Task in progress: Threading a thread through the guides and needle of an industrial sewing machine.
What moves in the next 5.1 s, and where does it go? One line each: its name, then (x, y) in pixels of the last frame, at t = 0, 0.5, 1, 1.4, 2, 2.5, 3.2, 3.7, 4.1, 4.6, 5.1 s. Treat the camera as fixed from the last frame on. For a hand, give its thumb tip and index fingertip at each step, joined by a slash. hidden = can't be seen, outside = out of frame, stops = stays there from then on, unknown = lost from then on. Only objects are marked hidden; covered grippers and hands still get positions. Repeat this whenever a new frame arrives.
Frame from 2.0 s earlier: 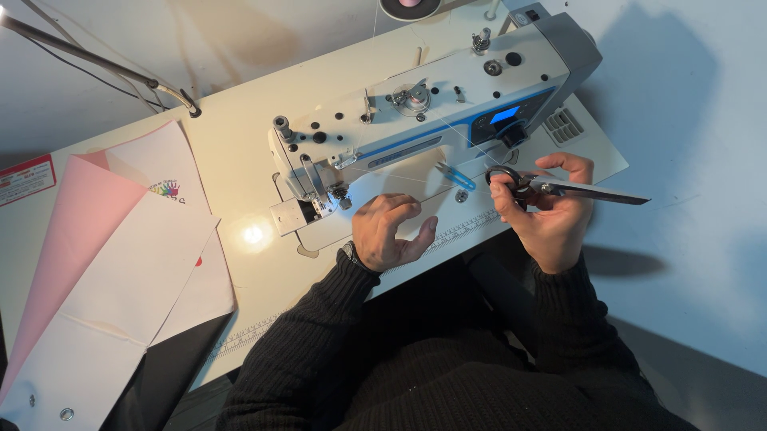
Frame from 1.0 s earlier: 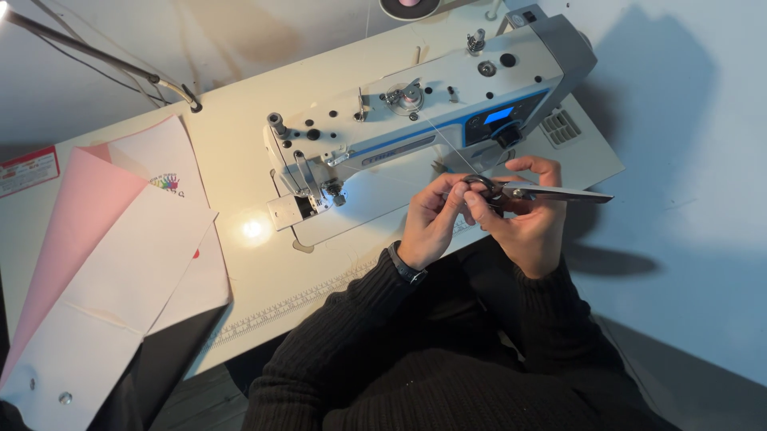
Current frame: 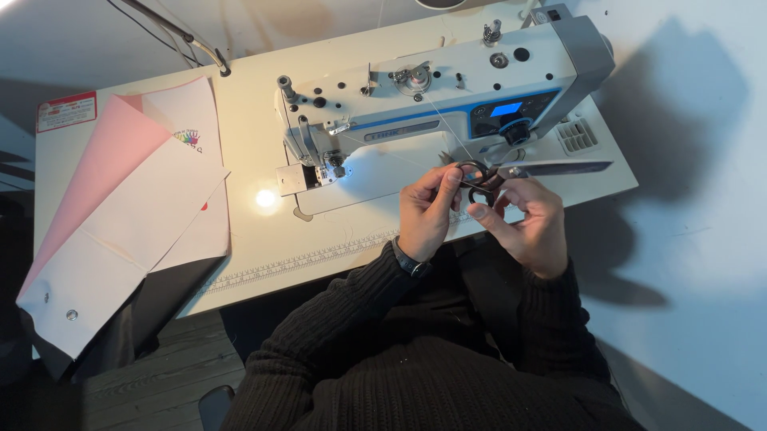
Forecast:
large black-handled scissors: (513, 174) (503, 157) (484, 150) (494, 155) (492, 155) (487, 152) (485, 155) (487, 159) (475, 160) (479, 162) (471, 157)
left hand: (455, 174)/(470, 169) (435, 183)/(450, 168) (419, 246)/(387, 199) (422, 249)/(392, 205) (422, 248)/(396, 208) (423, 247)/(396, 207) (423, 248)/(397, 208) (417, 250)/(392, 212) (416, 251)/(394, 214) (415, 252)/(394, 217) (418, 253)/(393, 205)
right hand: (474, 207)/(483, 183) (458, 182)/(461, 169) (450, 182)/(448, 174) (454, 182)/(452, 171) (456, 185)/(453, 176) (450, 182)/(447, 175) (449, 186)/(447, 177) (451, 186)/(450, 175) (442, 194)/(442, 182) (445, 192)/(445, 181) (439, 188)/(438, 178)

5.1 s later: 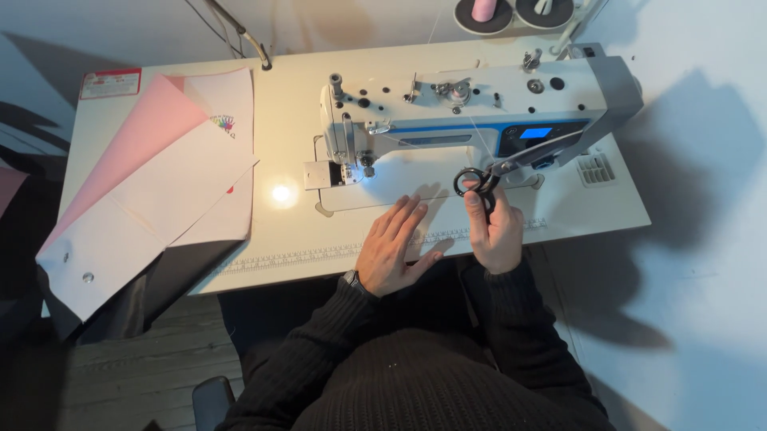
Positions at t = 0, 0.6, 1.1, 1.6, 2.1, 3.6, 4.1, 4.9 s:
large black-handled scissors: (505, 168) (501, 172) (494, 176) (489, 178) (494, 180) (500, 185) (504, 188) (524, 187)
left hand: (438, 254)/(421, 204) (436, 257)/(429, 229) (437, 262)/(429, 235) (443, 262)/(430, 217) (444, 264)/(427, 211) (444, 262)/(427, 212) (445, 261)/(428, 212) (443, 259)/(433, 219)
right hand: (470, 193)/(469, 184) (466, 196)/(466, 187) (459, 201)/(459, 194) (458, 203)/(457, 194) (462, 203)/(461, 194) (466, 206)/(465, 196) (470, 207)/(469, 195) (485, 202)/(485, 191)

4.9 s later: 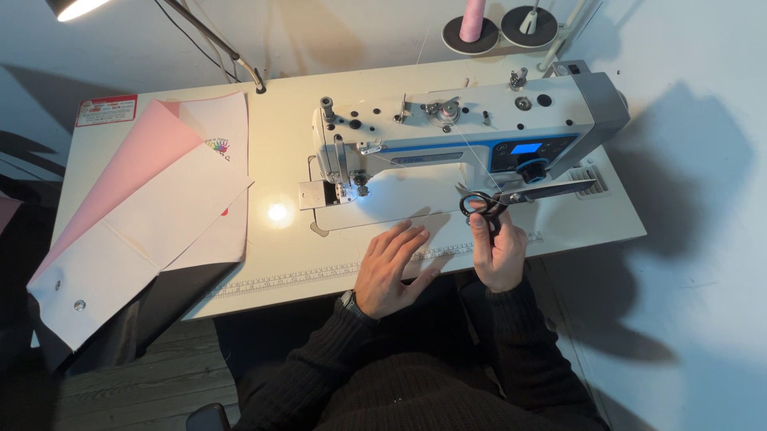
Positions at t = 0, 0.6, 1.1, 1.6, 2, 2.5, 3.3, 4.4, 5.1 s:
large black-handled scissors: (512, 199) (501, 207) (507, 212) (496, 196) (499, 206) (502, 224) (509, 233) (530, 250) (536, 253)
left hand: (436, 273)/(424, 233) (451, 175)/(462, 163) (467, 197)/(468, 173) (460, 223)/(476, 206) (466, 228)/(475, 209) (472, 230)/(485, 209) (477, 231)/(495, 214) (501, 242)/(528, 225) (508, 244)/(537, 230)
right hand: (475, 215)/(475, 204) (466, 220)/(465, 207) (470, 221)/(471, 212) (470, 221)/(471, 215) (477, 225)/(475, 212) (479, 230)/(478, 220) (478, 236)/(480, 236) (498, 242)/(503, 251) (503, 245)/(507, 240)

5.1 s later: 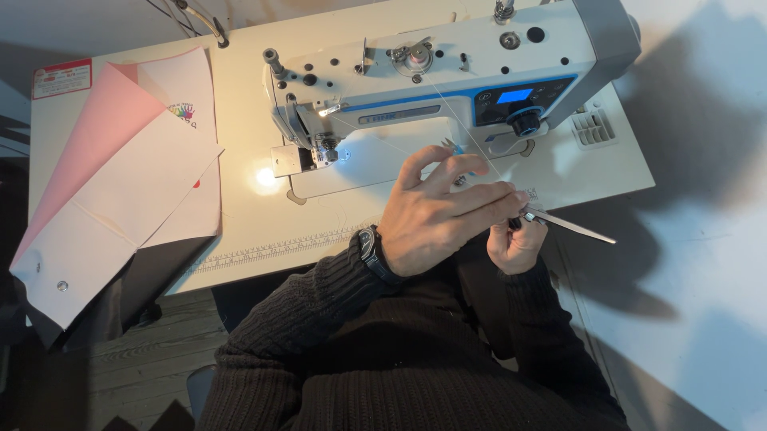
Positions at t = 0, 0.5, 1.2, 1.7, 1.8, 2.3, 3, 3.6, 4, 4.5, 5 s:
left hand: (493, 212)/(525, 195) (498, 218)/(529, 197) (499, 222)/(529, 197) (498, 223)/(527, 197) (498, 223)/(527, 197) (489, 223)/(515, 197) stops
right hand: (498, 208)/(502, 201) (504, 206)/(505, 208) (505, 208)/(512, 211) (504, 211)/(513, 215) (504, 211)/(510, 213) (494, 213)/(501, 204) (497, 214)/(503, 209) (495, 215)/(499, 211) (497, 215)/(501, 207) stops

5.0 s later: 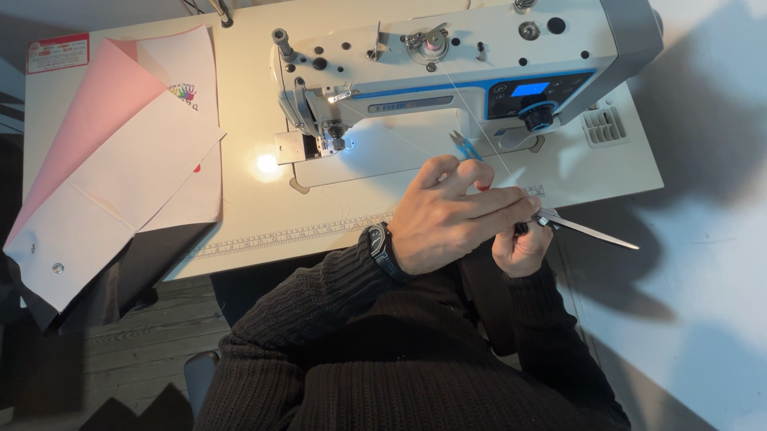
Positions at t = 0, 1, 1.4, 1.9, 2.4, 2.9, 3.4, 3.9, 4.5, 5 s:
large black-handled scissors: (549, 217) (557, 224) stops
left hand: (501, 226)/(536, 200) (504, 224)/(538, 207) (505, 226)/(538, 208) (504, 227)/(541, 210) (506, 227)/(541, 208) (505, 227)/(541, 210) (503, 230)/(539, 212) stops

